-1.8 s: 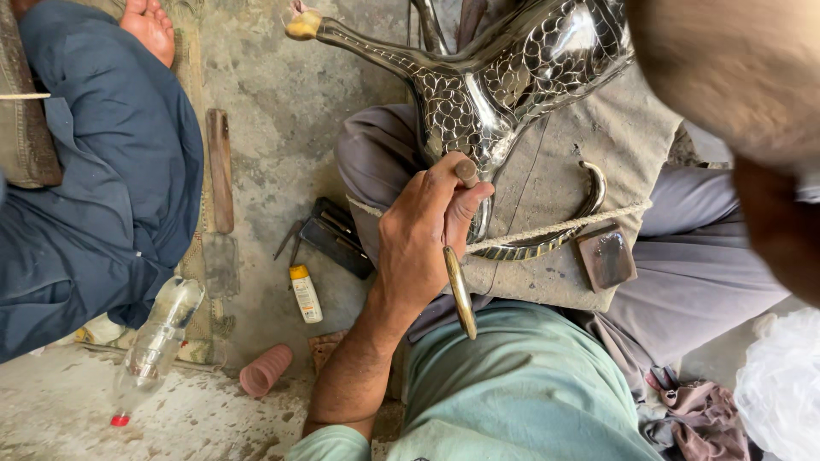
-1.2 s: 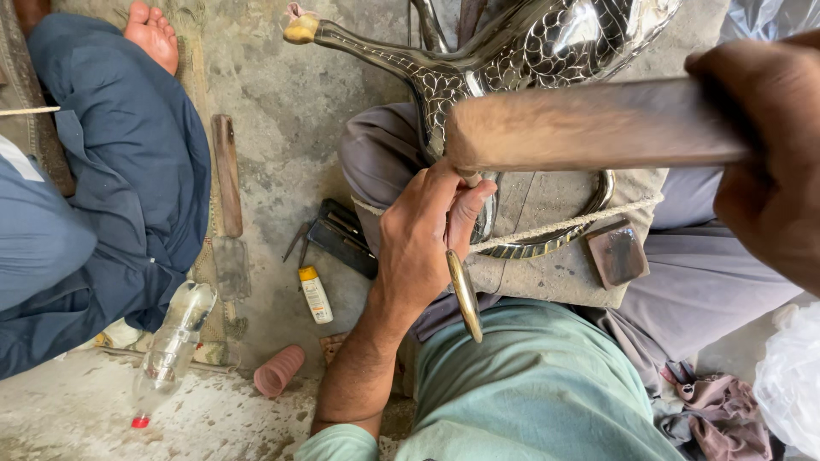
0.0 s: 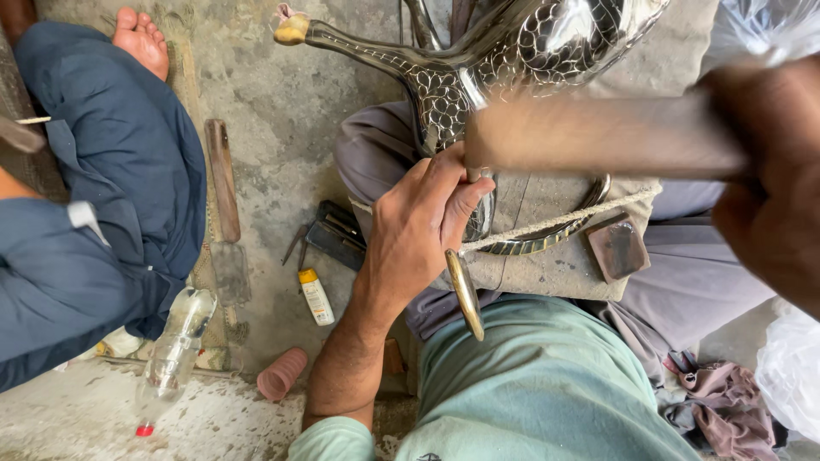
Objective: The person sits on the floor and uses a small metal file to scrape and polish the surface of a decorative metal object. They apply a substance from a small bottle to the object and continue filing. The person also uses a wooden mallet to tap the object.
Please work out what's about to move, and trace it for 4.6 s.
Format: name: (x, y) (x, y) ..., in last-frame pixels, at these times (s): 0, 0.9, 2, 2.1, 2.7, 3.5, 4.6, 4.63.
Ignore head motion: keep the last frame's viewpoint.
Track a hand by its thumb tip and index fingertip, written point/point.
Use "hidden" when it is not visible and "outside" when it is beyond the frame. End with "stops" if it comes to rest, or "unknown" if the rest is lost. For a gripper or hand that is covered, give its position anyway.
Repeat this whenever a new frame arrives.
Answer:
wooden mallet stick: (621, 136) (658, 117) (633, 122) (714, 58) (632, 101) (627, 128) (772, 143) (760, 143)
small metal chisel: (477, 175) (458, 173) (486, 169) (486, 161) (492, 157) (496, 157) (542, 145) (543, 145)
left hand: (489, 182)/(476, 153) (478, 184)/(469, 157) (504, 176)/(480, 166) (505, 177)/(484, 154) (507, 174)/(488, 145) (505, 175)/(493, 141) (497, 161)/(540, 121) (497, 160)/(541, 122)
right hand: (754, 140)/(718, 82) (766, 176)/(749, 87) (748, 106)/(726, 32) (741, 104)/(721, 40) (724, 133)/(712, 61) (728, 142)/(733, 92) (692, 194)/(751, 143) (693, 199)/(746, 147)

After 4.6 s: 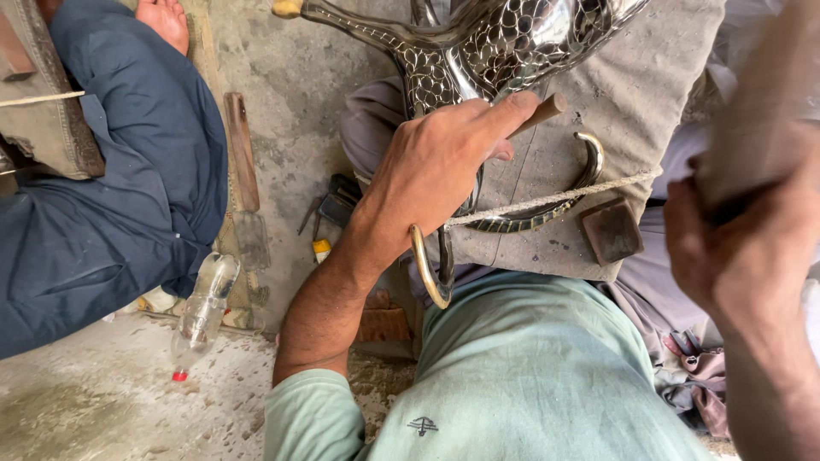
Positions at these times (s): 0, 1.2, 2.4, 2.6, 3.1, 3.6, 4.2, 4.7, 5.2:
wooden mallet stick: (758, 122) (588, 68) (513, 128) (515, 119) (478, 155) (512, 141) (539, 173) (645, 144) (757, 113)
small metal chisel: (533, 118) (403, 172) hidden hidden hidden hidden hidden (477, 150) (488, 150)
left hand: (486, 133)/(531, 94) (435, 172)/(412, 153) (454, 188)/(444, 163) (453, 191)/(449, 172) (450, 191)/(446, 174) (446, 185)/(444, 160) (452, 181)/(452, 144) (480, 183)/(486, 132) (483, 174)/(490, 133)
right hand: (685, 180)/(743, 126) (697, 124)/(692, 53) (614, 127)/(557, 33) (615, 132)/(568, 33) (603, 140)/(563, 44) (610, 169)/(579, 74) (676, 201)/(659, 85) unknown

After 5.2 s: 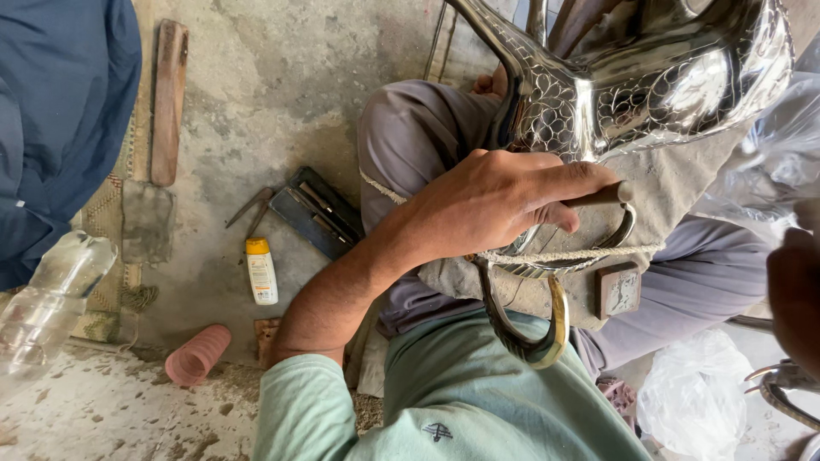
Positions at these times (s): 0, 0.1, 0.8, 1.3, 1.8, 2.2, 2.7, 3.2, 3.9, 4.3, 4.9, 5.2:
wooden mallet stick: (810, 218) (755, 201) (700, 166) (615, 193) (599, 174) (597, 200) (634, 186) (620, 202) (708, 137) (704, 197) (740, 183) (742, 219)
small metal chisel: (593, 197) (592, 192) (490, 213) hidden hidden hidden hidden hidden (524, 193) (525, 190) (575, 204) (577, 205)
left hand: (568, 216)/(615, 184) (575, 218)/(611, 180) (521, 220)/(507, 195) (512, 213)/(507, 195) (492, 220)/(489, 202) (490, 217)/(492, 206) (478, 222)/(473, 191) (486, 220)/(482, 186) (546, 212)/(540, 173) (545, 205)/(535, 194) (591, 226)/(595, 198) (582, 222)/(596, 192)
right hand: (778, 266)/(795, 196) (778, 265)/(795, 197) (813, 224)/(802, 142) (764, 200)/(784, 102) (752, 205)/(759, 111) (743, 203)/(750, 125) (726, 216)/(755, 139) (741, 237)/(762, 147) (760, 201)/(771, 147) (790, 242)/(785, 167) (815, 235)/outside outside

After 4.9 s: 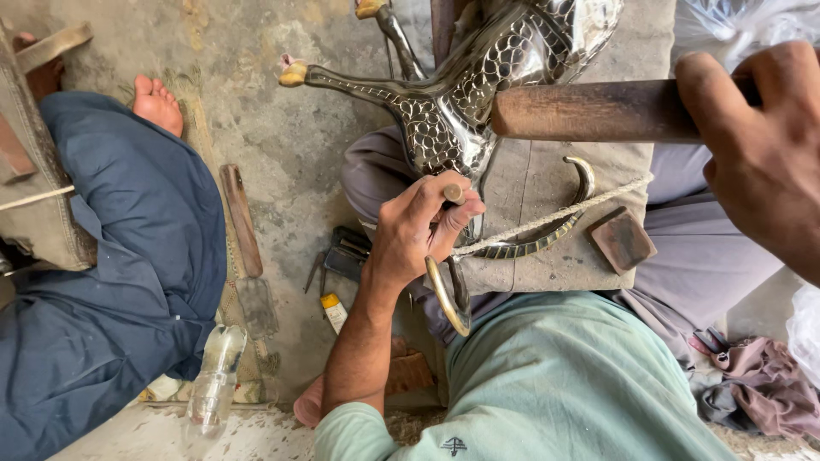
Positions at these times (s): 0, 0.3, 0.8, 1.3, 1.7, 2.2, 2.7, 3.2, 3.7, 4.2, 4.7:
wooden mallet stick: (615, 111) (581, 154) (569, 158) (579, 150) (584, 151) (583, 157) (614, 168) (594, 137) (465, 164) (417, 150) (539, 140)
small metal chisel: (454, 196) (455, 196) (457, 197) (460, 197) (462, 195) (468, 198) (477, 181) (426, 217) (422, 220) (418, 223) (387, 224)
left hand: (482, 207)/(463, 186) (479, 205)/(465, 180) (476, 213)/(461, 186) (476, 212)/(464, 184) (477, 208)/(468, 170) (487, 208)/(474, 179) (480, 201)/(469, 172) (459, 216)/(433, 199) (444, 220)/(426, 206) (444, 219)/(434, 208) (409, 227)/(395, 218)
right hand: (724, 124)/(685, 76) (687, 147)/(667, 76) (679, 154)/(655, 96) (665, 153)/(668, 84) (683, 154)/(667, 105) (679, 162)/(663, 105) (709, 197)/(694, 137) (696, 157)/(670, 101) (572, 134)/(520, 79) (518, 124)/(452, 63) (685, 130)/(637, 83)

